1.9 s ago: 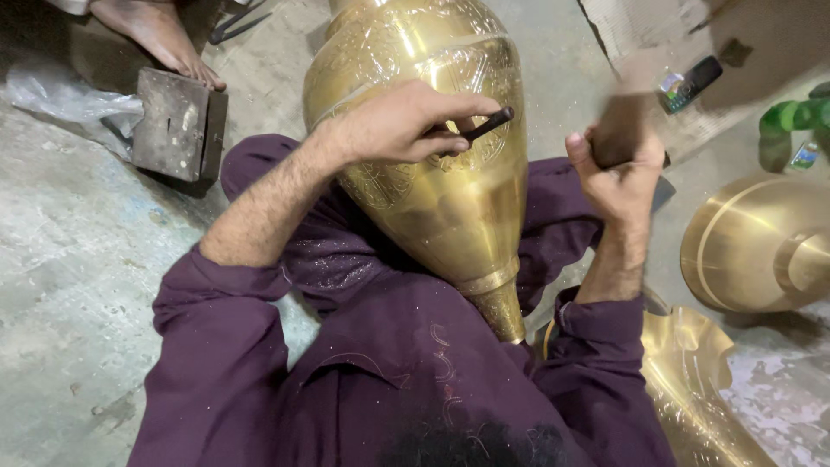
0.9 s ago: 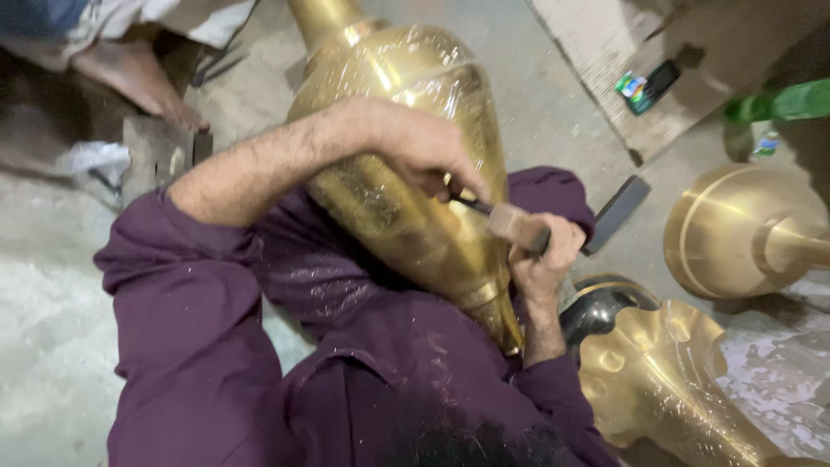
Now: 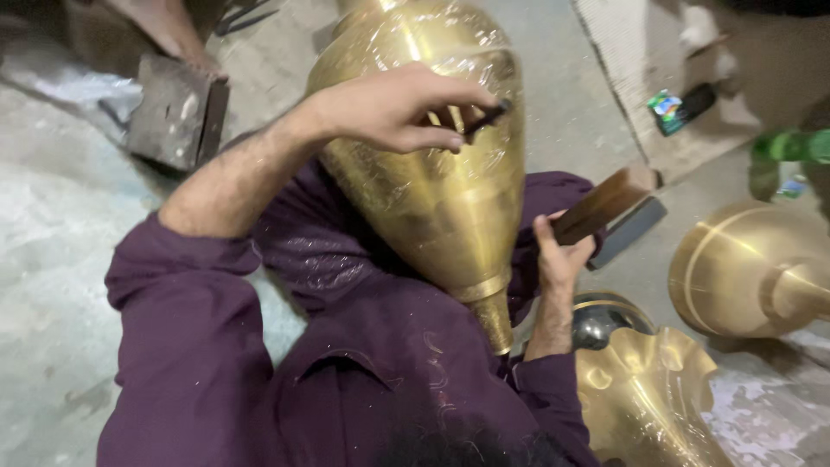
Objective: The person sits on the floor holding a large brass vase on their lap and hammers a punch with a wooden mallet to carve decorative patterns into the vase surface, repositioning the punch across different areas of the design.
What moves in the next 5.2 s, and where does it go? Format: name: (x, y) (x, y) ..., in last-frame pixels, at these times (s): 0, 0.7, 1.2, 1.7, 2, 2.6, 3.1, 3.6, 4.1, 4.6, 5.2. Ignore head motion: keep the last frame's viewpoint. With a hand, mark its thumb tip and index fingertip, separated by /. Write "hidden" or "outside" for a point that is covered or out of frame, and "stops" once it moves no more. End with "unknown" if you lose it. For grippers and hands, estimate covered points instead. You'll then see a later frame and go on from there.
dark metal punch: (485, 121) (499, 184) (497, 178) (498, 149) (488, 143) (442, 118) (419, 128) (442, 122) (469, 110) (481, 117) (486, 131)
wooden bar mallet: (599, 209) (574, 224) (574, 217) (606, 163) (583, 150) (551, 96) (505, 23) (508, 79) (543, 101) (542, 88) (554, 118)
left hand: (458, 145)/(496, 106) (463, 188)/(511, 192) (463, 183)/(506, 181) (466, 170)/(505, 144) (463, 161)/(496, 133) (439, 148)/(442, 106) (430, 153)/(414, 119) (442, 143)/(432, 114) (461, 141)/(472, 96) (466, 143)/(491, 104) (473, 150)/(500, 120)
right hand: (536, 211)/(547, 213) (539, 225)/(558, 221) (544, 215)/(565, 210) (561, 182)/(579, 182) (578, 177)/(597, 168) (610, 120)/(614, 99) (564, 69)/(582, 42) (575, 87)/(582, 68) (560, 127)/(578, 106) (560, 113)/(579, 95) (569, 148)/(593, 134)

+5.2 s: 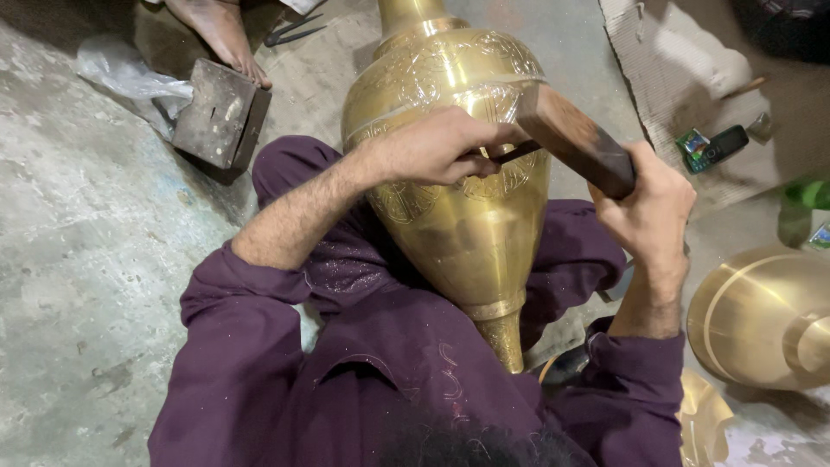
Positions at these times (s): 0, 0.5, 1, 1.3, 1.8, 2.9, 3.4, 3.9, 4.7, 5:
dark metal punch: (514, 153) (522, 165) (524, 199) (527, 193) (303, 110) outside outside (387, 28) (488, 118) (490, 125)
wooden bar mallet: (581, 144) (655, 175) (577, 221) (595, 230) (577, 217) (587, 328) (585, 329) (576, 328) (587, 177) (592, 146)
left hand: (500, 170)/(528, 143) (494, 181)/(532, 158) (492, 201)/(534, 203) (494, 188)/(538, 190) (329, 126)/(320, 89) outside outside (412, 28)/outside (485, 147)/(493, 107) (485, 152)/(495, 105)
right hand: (595, 174)/(620, 162) (588, 195)/(615, 182) (566, 220)/(585, 215) (559, 212)/(581, 210) (545, 226)/(550, 224) (537, 337)/(545, 319) (549, 339)/(556, 337) (541, 343)/(554, 335) (566, 222)/(594, 191) (585, 195)/(624, 143)

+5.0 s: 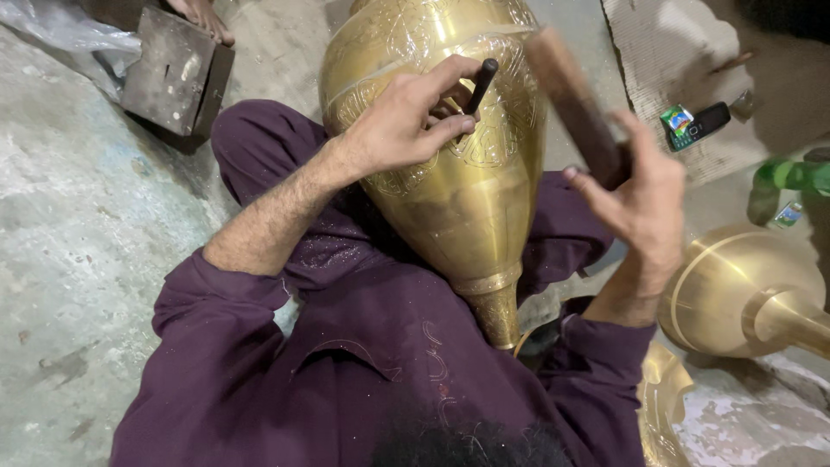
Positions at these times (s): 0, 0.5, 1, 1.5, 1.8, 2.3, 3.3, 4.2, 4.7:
dark metal punch: (479, 91) (468, 99) (442, 106) (433, 124) (463, 120) (510, 145) (516, 167) (432, 125) (415, 84)
wooden bar mallet: (584, 117) (604, 63) (577, 106) (527, 86) (564, 101) (632, 179) (643, 222) (535, 88) (589, 105)
left hand: (472, 121)/(485, 68) (460, 132)/(466, 84) (450, 131)/(439, 85) (444, 144)/(427, 110) (456, 140)/(460, 99) (479, 161)/(525, 136) (479, 173)/(530, 160) (440, 148)/(426, 110) (429, 108)/(420, 68)
right hand: (573, 169)/(617, 114) (630, 117)/(638, 34) (631, 116)/(601, 72) (638, 132)/(607, 84) (649, 145)/(638, 86) (579, 207)/(628, 172) (574, 228)/(631, 209) (653, 123)/(599, 67) (629, 146)/(640, 95)

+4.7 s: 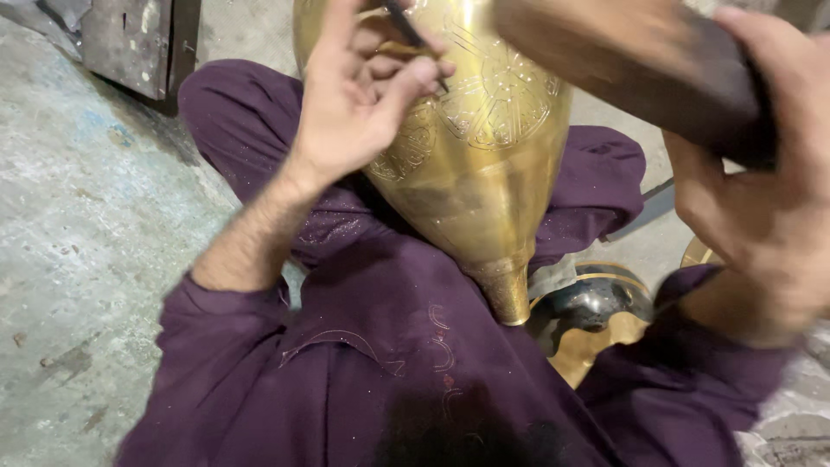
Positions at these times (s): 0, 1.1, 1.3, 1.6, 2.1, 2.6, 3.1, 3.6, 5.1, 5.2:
dark metal punch: (412, 36) (524, 86) (497, 63) (444, 76) (413, 81) (455, 59) (521, 100) (525, 25) (539, 57) (538, 59)
wooden bar mallet: (648, 65) (722, 95) (751, 60) (616, 47) outside (579, 3) (716, 146) (578, 127) (741, 74) (646, 91)
left hand: (433, 68)/(419, 13) (484, 111)/(529, 75) (469, 96)/(502, 45) (449, 99)/(440, 50) (437, 105)/(415, 68) (450, 89)/(452, 37) (475, 116)/(539, 91) (491, 68)/(533, 11) (497, 90)/(549, 44) (501, 90)/(549, 46)
right hand: (698, 122)/(730, 54) (627, 135)/(671, 119) (662, 117)/(706, 81) (709, 88)/(706, 56) (646, 15)/outside (665, 32)/outside (610, 145)/(637, 140) (565, 175)/(599, 137) (627, 147)/(722, 84) (622, 150)/(704, 92)

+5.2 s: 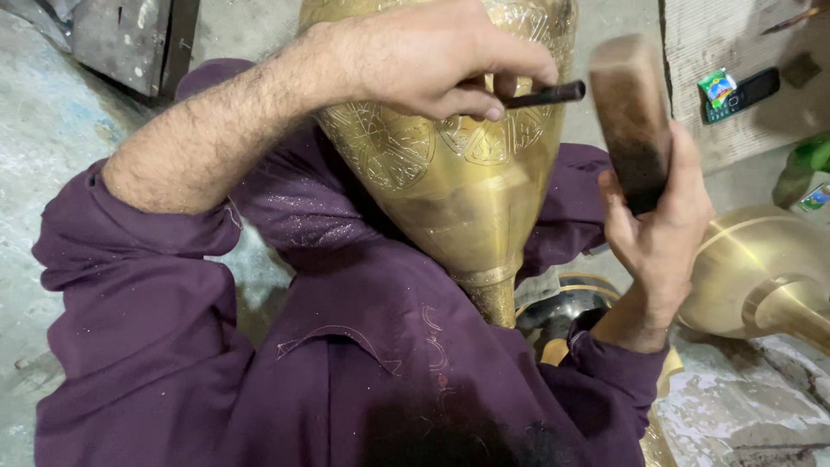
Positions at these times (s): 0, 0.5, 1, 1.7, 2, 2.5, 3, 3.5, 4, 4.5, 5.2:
dark metal punch: (538, 96) (535, 93) (526, 84) (531, 89) (537, 132) (538, 128) (526, 53) (411, 113) (436, 108) (476, 91) (437, 104)
wooden bar mallet: (634, 127) (716, 120) (637, 110) (583, 143) (680, 175) (618, 171) (608, 114) (600, 66) (468, 59) (605, 64) (678, 84)
left hand: (502, 122)/(548, 85) (496, 119)/(543, 80) (489, 110)/(538, 67) (494, 120)/(536, 75) (495, 150)/(541, 128) (499, 141)/(537, 121) (495, 102)/(521, 53) (439, 124)/(411, 99) (447, 122)/(426, 96) (467, 117)/(475, 70) (450, 130)/(439, 94)
right hand: (610, 180)/(687, 132) (616, 176)/(706, 125) (633, 162)/(701, 101) (576, 185)/(615, 138) (592, 210)/(661, 185) (587, 197)/(671, 176) (589, 176)/(635, 126) (637, 104)/(635, 35) (654, 124)/(651, 99) (666, 104)/(691, 43) (648, 117)/(655, 68)

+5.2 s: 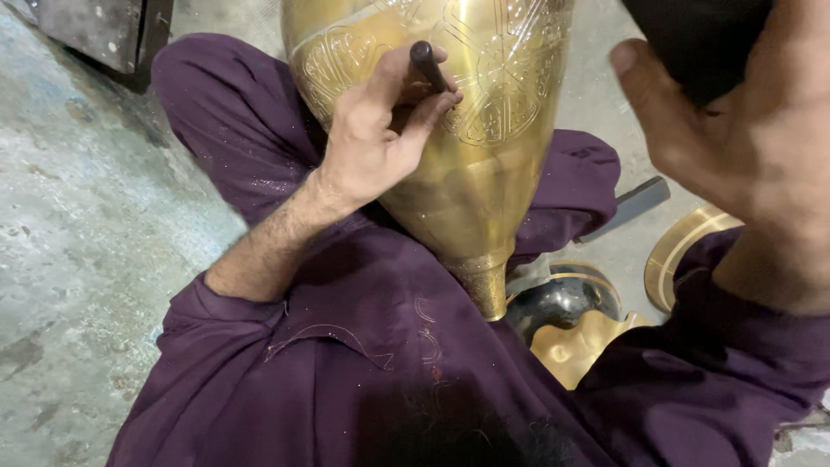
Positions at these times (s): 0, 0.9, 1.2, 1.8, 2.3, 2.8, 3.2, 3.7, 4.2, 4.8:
dark metal punch: (431, 71) (449, 57) (493, 58) (537, 65) (531, 148) (526, 126) (511, 76) (515, 70) (397, 126) hidden
wooden bar mallet: (700, 42) (576, 26) (710, 63) (602, 118) (658, 215) (608, 163) (579, 125) (656, 88) (483, 58) (514, 122)
left hand: (446, 101)/(433, 59) (449, 90)/(445, 40) (472, 95)/(496, 45) (503, 103)/(553, 56) (488, 149)/(538, 149) (487, 136)/(537, 113) (474, 105)/(521, 56) (478, 104)/(516, 48) (436, 103)/(430, 78) (413, 104)/(403, 59)
right hand: (664, 82)/(677, 22) (658, 55)/(664, 17) (650, 98)/(690, 45) (582, 171)/(625, 115) (569, 207)/(643, 189) (587, 203)/(653, 180) (573, 177)/(616, 125) (660, 141)/(742, 66) (684, 57)/outside (678, 138)/(617, 40)

